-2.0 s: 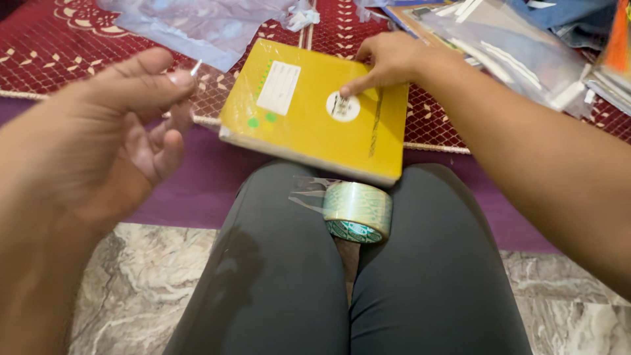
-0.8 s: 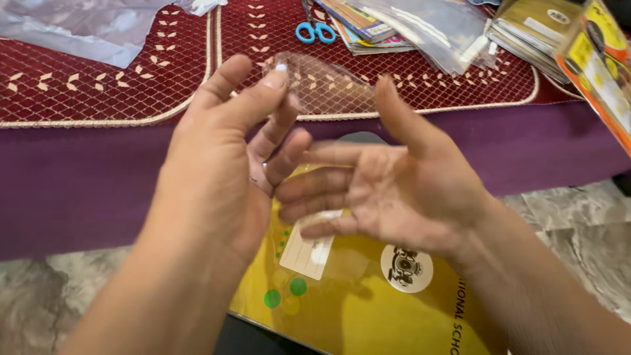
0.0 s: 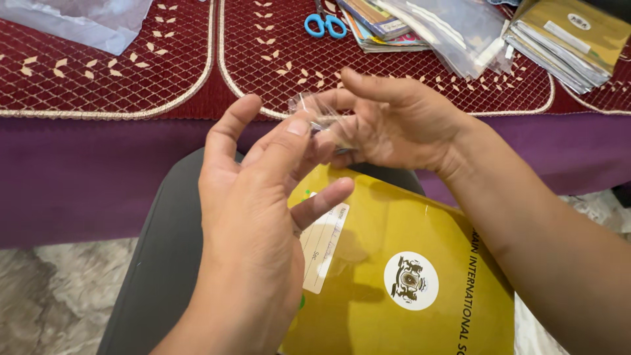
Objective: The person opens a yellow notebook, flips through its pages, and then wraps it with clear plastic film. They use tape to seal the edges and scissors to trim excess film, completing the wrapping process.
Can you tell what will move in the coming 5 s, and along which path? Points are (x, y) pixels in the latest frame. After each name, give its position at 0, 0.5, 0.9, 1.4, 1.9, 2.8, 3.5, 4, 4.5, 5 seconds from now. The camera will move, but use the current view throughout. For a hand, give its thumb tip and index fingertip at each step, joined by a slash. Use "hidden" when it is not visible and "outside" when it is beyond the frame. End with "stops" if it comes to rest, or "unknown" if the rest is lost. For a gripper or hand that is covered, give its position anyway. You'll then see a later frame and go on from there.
yellow school notebook: (385, 271) (385, 271) (385, 271) (385, 271) (385, 271) (355, 270) (355, 269) (355, 269) (355, 269) (348, 266)
strip of clear tape: (323, 120) (301, 142) (295, 146) (295, 149) (296, 152) (323, 111) (312, 108) (307, 122) (299, 144) (279, 155)
left hand: (289, 127)/(255, 104) (278, 157)/(235, 150) (271, 164)/(234, 164) (297, 178)/(249, 158) (297, 193)/(261, 165) (277, 174)/(266, 150) (300, 127)/(296, 153) (269, 141)/(264, 144) (272, 150)/(261, 179) (254, 169)/(228, 189)
right hand: (349, 77)/(309, 110) (307, 117)/(304, 104) (286, 121)/(286, 100) (279, 120)/(282, 98) (275, 129)/(278, 106) (304, 75)/(315, 48) (300, 53)/(298, 43) (288, 67)/(284, 60) (279, 96)/(284, 80) (258, 127)/(263, 107)

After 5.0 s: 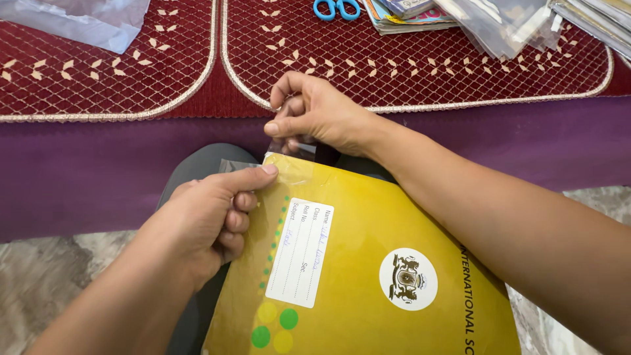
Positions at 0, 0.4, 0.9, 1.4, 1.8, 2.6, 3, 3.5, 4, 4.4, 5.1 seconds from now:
yellow school notebook: (363, 271) (359, 276) (359, 278) (377, 292) (358, 313) (359, 310) (340, 315) (288, 324) (290, 318) stops
roll of clear tape: hidden hidden hidden hidden hidden hidden (289, 177) (304, 174) (299, 181) (303, 175) (308, 170)
strip of clear tape: (293, 156) (285, 166) (284, 164) (300, 161) (282, 176) hidden hidden hidden hidden hidden hidden
left hand: (268, 172)/(242, 193) (267, 186)/(237, 210) (270, 187)/(256, 200) (275, 181)/(278, 171) (253, 195)/(258, 192) (260, 221)/(263, 225) (256, 203)/(268, 215) (215, 237)/(217, 223) (285, 109)/(282, 131) (280, 126)/(280, 124) (285, 141)/(280, 139)
right hand: (271, 129)/(277, 107) (263, 142)/(269, 120) (263, 137)/(269, 117) (267, 130)/(258, 113) (265, 123)/(265, 129) (320, 181)/(304, 159) (295, 186)/(290, 180) (318, 143)/(306, 149) (322, 171)/(313, 152) (322, 172)/(314, 158) (316, 164)/(311, 159)

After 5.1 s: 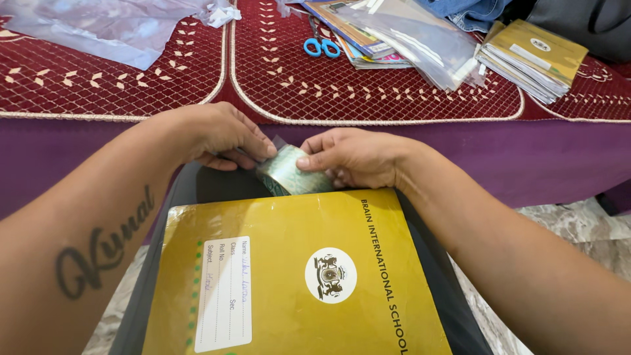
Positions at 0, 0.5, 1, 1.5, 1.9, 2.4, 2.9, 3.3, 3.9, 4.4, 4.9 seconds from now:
blue-handled scissors: (319, 40) (319, 40) (319, 40) (323, 48) (323, 67) (334, 92) (352, 104) (344, 141) (366, 99) (318, 76) (318, 76)
strip of clear tape: hidden hidden hidden hidden hidden hidden hidden hidden (268, 62) (303, 94) (343, 96)
left hand: (274, 154)/(269, 154) (262, 130)/(256, 129) (254, 100)/(250, 100) (249, 100)/(248, 99) (244, 100)/(243, 96) (243, 104)/(237, 93) (251, 97)/(248, 85) (253, 94)/(250, 83) (239, 31)/(232, 29) (281, 81)/(273, 81) (314, 107)/(317, 103)
right hand: (301, 170)/(297, 168) (307, 179)/(307, 177) (292, 162)/(302, 171) (321, 54)/(331, 57) (335, 77)/(340, 78) (353, 102)/(336, 89) (365, 120)/(343, 102) (352, 171)/(325, 150) (362, 128)/(338, 119) (312, 32)/(310, 25) (378, 86)/(372, 93)

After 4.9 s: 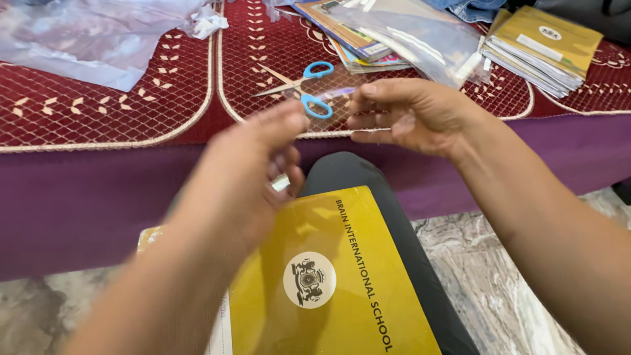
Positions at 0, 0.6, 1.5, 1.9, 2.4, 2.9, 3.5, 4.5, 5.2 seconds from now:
yellow school notebook: (281, 286) (281, 286) (281, 286) (281, 286) (281, 286) (281, 286) (281, 286) (274, 293) (276, 312)
strip of clear tape: (330, 103) (376, 106) (346, 155) (361, 158) (352, 175) (348, 178) (345, 181) (359, 169) (379, 215)
left hand: (297, 120)/(301, 113) (329, 220)/(323, 184) (331, 164)/(303, 127) (351, 188)/(296, 120) (346, 201)/(278, 143) (343, 205)/(286, 145) (341, 212)/(290, 154) (361, 226)/(310, 200) (374, 244)/(319, 216)
right hand: (369, 89)/(362, 96) (378, 67)/(379, 85) (352, 151)/(351, 144) (358, 135)/(362, 136) (344, 157)/(350, 152) (340, 162)/(346, 157) (338, 167)/(343, 161) (359, 153)/(374, 156) (411, 125)/(406, 141)

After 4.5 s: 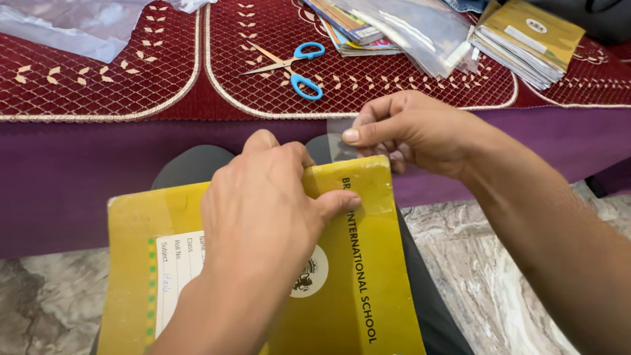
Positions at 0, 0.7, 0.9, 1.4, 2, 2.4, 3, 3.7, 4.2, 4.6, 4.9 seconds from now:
yellow school notebook: (258, 271) (258, 292) (257, 297) (260, 310) (156, 275) (156, 250) (195, 193) (233, 82) (266, 127) (262, 119) (262, 119)
roll of clear tape: (255, 160) (255, 160) (255, 160) (255, 160) (259, 109) (260, 88) outside stops
blue-handled scissors: (289, 65) (289, 65) (289, 65) (289, 65) (289, 65) (289, 65) (285, 76) (300, 41) stops
strip of clear tape: (350, 153) (368, 195) hidden hidden hidden hidden hidden hidden hidden hidden hidden
stack of clear plastic covers: (416, 30) (416, 30) (416, 30) (416, 30) (416, 30) (416, 30) (416, 30) (396, 32) (411, 35) (414, 35) (399, 36)
left hand: (349, 208)/(299, 180) (361, 224)/(308, 194) (354, 227)/(306, 197) (382, 235)/(378, 209) (121, 150)/(139, 181) (99, 131)/(134, 147) (112, 93)/(151, 124) (167, 9)/outside (211, 69)/(174, 25) (337, 89)/(347, 51) (404, 91)/(405, 53)
right hand: (350, 137)/(365, 141) (404, 108)/(398, 125) (370, 194)/(357, 175) (370, 256)/(358, 253) (271, 158)/(268, 185) (296, 107)/(289, 122) (293, 94)/(295, 74) (416, 72)/(427, 61) (412, 53)/(416, 42) (416, 62)/(423, 35) (426, 50)/(423, 44)

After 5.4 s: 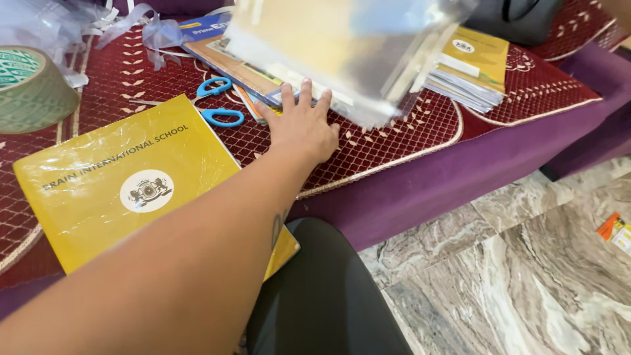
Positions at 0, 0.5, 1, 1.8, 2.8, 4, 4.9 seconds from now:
yellow school notebook: (153, 207) (153, 207) (153, 207) (153, 207) (153, 207) (153, 207) (370, 72)
stack of clear plastic covers: (340, 54) (324, 96) (231, 335) (288, 153) (176, 79) stops
single clear plastic cover: hidden (375, 8) outside (193, 308) (190, 306) (120, 257) (143, 222)
left hand: (336, 128)/(325, 90) (349, 133)/(315, 94) outside/(37, 217) (45, 291)/(42, 267) outside/(65, 268) outside (118, 228)/(92, 186)
right hand: (358, 67)/(358, 63) outside (32, 63)/outside (306, 137)/(323, 126) (237, 180)/(259, 175) (278, 127)/(279, 135) (349, 73)/(349, 59)

